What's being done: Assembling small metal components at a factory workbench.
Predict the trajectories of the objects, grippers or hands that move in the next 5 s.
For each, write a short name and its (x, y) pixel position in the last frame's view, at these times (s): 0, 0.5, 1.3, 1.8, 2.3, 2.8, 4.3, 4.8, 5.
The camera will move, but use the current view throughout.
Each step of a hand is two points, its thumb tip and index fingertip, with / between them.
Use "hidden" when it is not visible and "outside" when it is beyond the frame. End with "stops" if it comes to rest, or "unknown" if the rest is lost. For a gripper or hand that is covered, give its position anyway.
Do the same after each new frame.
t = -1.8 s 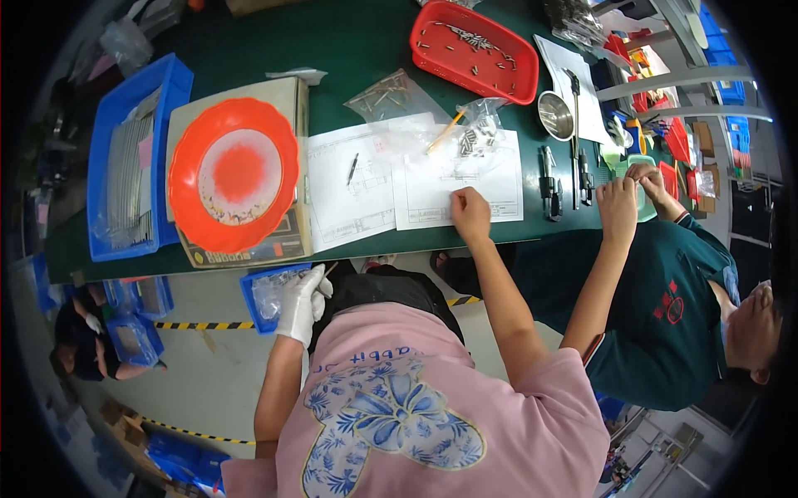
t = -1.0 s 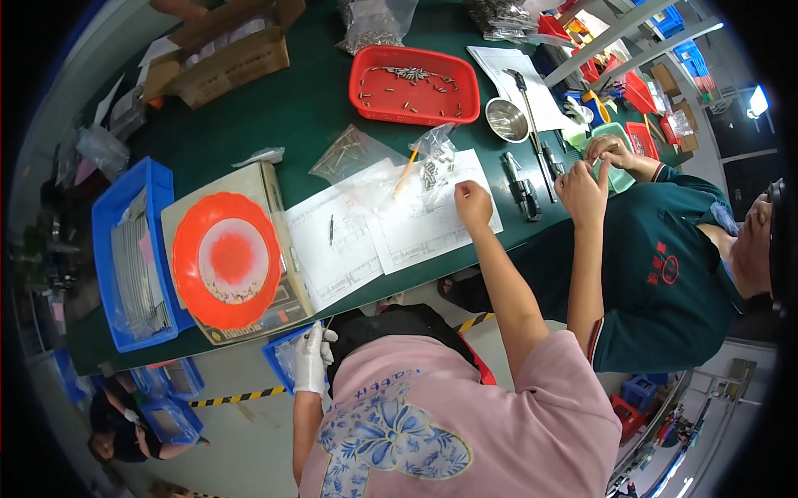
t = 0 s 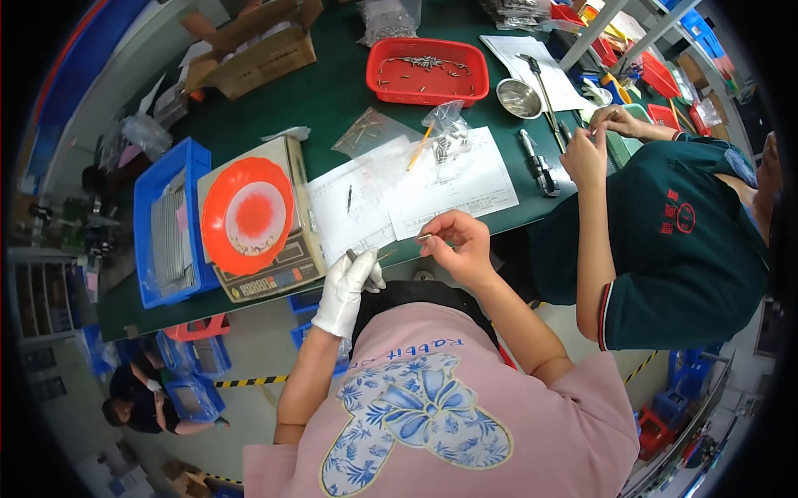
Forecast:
T-handle tap tool: (365, 261) (374, 278) (376, 289) (377, 294) (378, 291) (379, 289) (380, 297) (370, 303) (370, 306)
small metal sleeve: (424, 237) (413, 268) (416, 283) (414, 289) (419, 287) (421, 284) (416, 295) stops
left hand: (364, 250)/(373, 270) (376, 268)/(385, 285) (382, 272)/(380, 297) (386, 281)/(384, 301) unknown
right hand: (429, 237)/(427, 229) (419, 270)/(416, 262) (418, 288)/(420, 282) (417, 291)/(422, 301) (418, 292)/(422, 285) (420, 288)/(424, 282) (419, 295)/(432, 310) (412, 286)/(428, 314) (412, 288)/(425, 318)

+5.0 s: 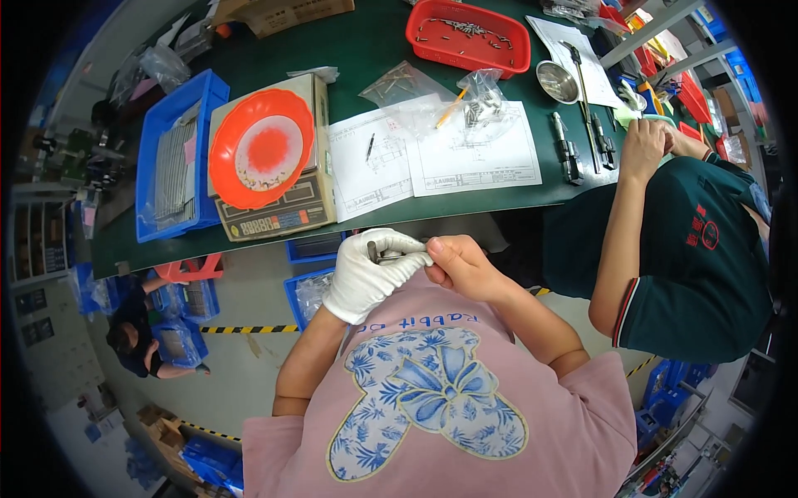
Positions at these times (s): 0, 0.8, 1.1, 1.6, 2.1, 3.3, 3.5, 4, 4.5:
T-handle tap tool: (383, 254) (391, 242) (391, 238) (390, 243) (415, 237) (415, 229) (412, 229) (418, 232) (410, 235)
small metal sleeve: (432, 249) (431, 247) (429, 244) (430, 249) (439, 236) (450, 235) stops
left hand: (421, 259)/(420, 250) (400, 217)/(407, 239) (396, 214)/(403, 236) (400, 222)/(410, 239) (406, 219)/(426, 233) (401, 233)/(414, 225) (412, 233)/(419, 212) (407, 220)/(424, 222) (403, 227)/(412, 211)
right hand: (432, 241)/(439, 277) (434, 254)/(436, 260) (429, 246)/(439, 243) (424, 253)/(439, 252) (446, 239)/(454, 250) (452, 235)/(466, 246) (455, 236)/(461, 247) (457, 238)/(466, 242) (451, 246)/(461, 253)

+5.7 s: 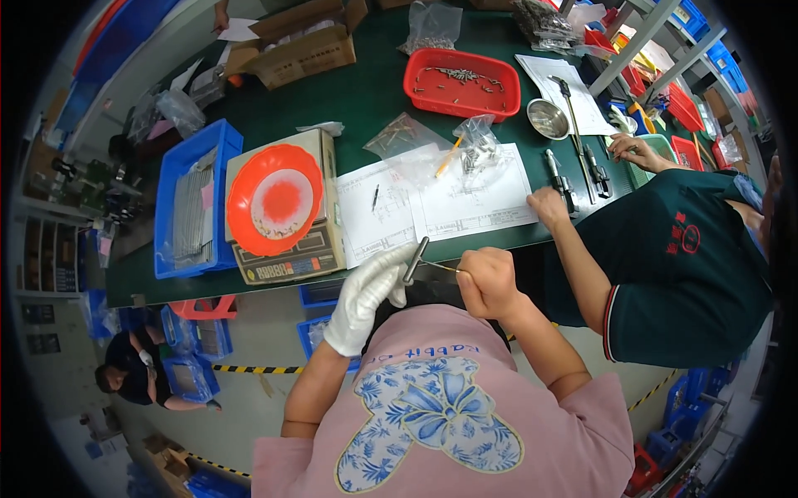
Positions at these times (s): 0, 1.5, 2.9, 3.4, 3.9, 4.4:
T-handle tap tool: (420, 260) (415, 266) (419, 258) (414, 264) (402, 261) (406, 267)
small metal sleeve: (459, 271) (447, 275) (451, 263) (446, 269) stops
left hand: (393, 269)/(409, 248) (415, 268)/(424, 275) (403, 245)/(417, 255) (408, 262)/(416, 253) (401, 260)/(411, 263) (409, 271)/(419, 271)
right hand: (459, 273)/(469, 277) (450, 277)/(464, 276) (454, 269)/(461, 269) (449, 271)/(458, 274) (441, 273)/(448, 264) (441, 270)/(450, 278)

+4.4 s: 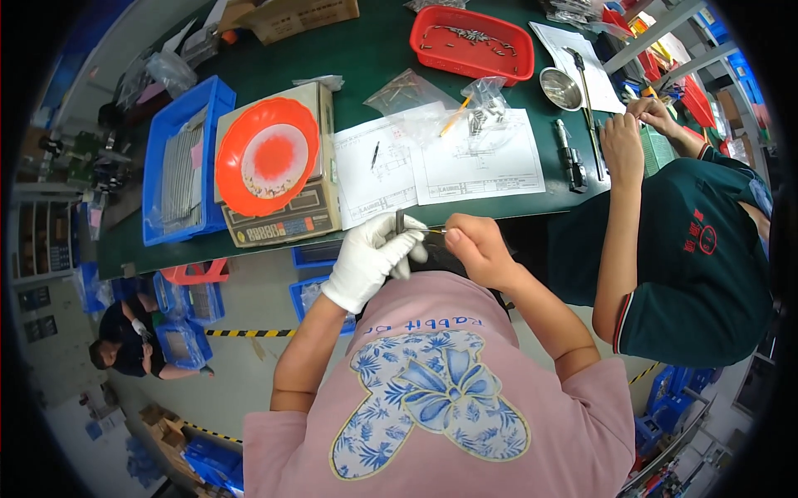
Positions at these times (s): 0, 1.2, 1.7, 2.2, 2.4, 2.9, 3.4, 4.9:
T-handle tap tool: (407, 229) (408, 243) (404, 245) (413, 254) (414, 233) (410, 234) (401, 232) (388, 227)
left hand: (409, 234)/(420, 234) (387, 235)/(401, 212) (398, 250)/(417, 221) (393, 252)/(418, 230) (400, 239)/(413, 216) (403, 233)/(410, 215) (405, 224)/(407, 243) (391, 218)/(398, 234)
right hand: (444, 235)/(453, 244) (450, 229)/(457, 249) (441, 238)/(459, 255) (444, 232)/(465, 250) (448, 226)/(466, 244) (446, 233)/(453, 251) (436, 250)/(442, 245) (430, 233)/(430, 223)

